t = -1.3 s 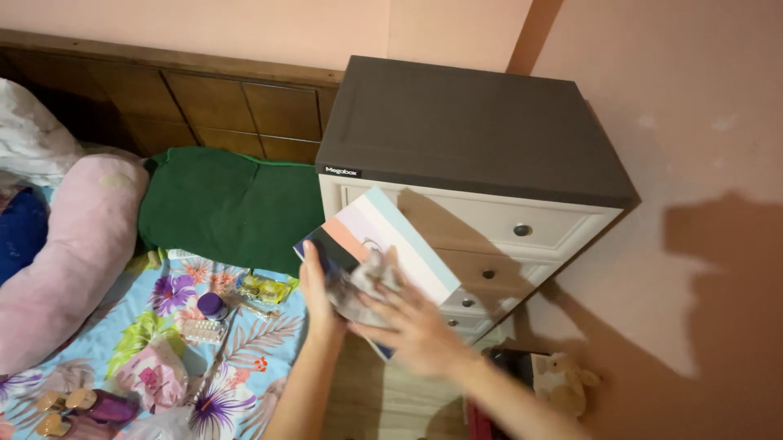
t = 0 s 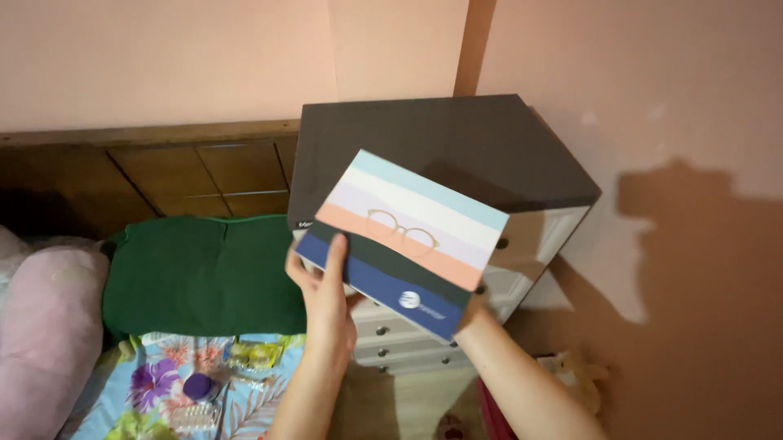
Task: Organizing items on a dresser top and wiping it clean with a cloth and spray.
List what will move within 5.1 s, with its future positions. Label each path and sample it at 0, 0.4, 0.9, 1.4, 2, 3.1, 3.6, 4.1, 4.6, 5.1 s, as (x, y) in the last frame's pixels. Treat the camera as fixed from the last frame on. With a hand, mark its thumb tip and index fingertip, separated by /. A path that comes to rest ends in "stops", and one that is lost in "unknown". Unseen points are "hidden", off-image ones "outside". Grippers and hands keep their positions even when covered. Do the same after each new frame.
striped eyeglasses box: (403, 244) (344, 155) (319, 191) (219, 226) (237, 215) (220, 235) (249, 174) (406, 124) (470, 112) (488, 109)
grey and white cloth: hidden (525, 187) (498, 109) (362, 170) (413, 165) (311, 127) (391, 190) (456, 181) (500, 136) (516, 133)
left hand: (340, 242)/(312, 241) (302, 165)/(278, 187) (284, 203)/(257, 222) (194, 254)/(170, 289) (209, 239)/(181, 272) (188, 265)/(189, 286) (223, 191)/(204, 224) (387, 123)/(355, 139) (443, 121)/(425, 119) (453, 118)/(433, 120)
right hand: (419, 244)/(391, 239) (557, 169)/(532, 166) (486, 130)/(480, 113) (383, 201)/(359, 194) (412, 190)/(397, 175) (304, 151)/(294, 137) (409, 220)/(380, 209) (483, 171)/(477, 160) (510, 129)/(524, 117) (523, 130)/(553, 113)

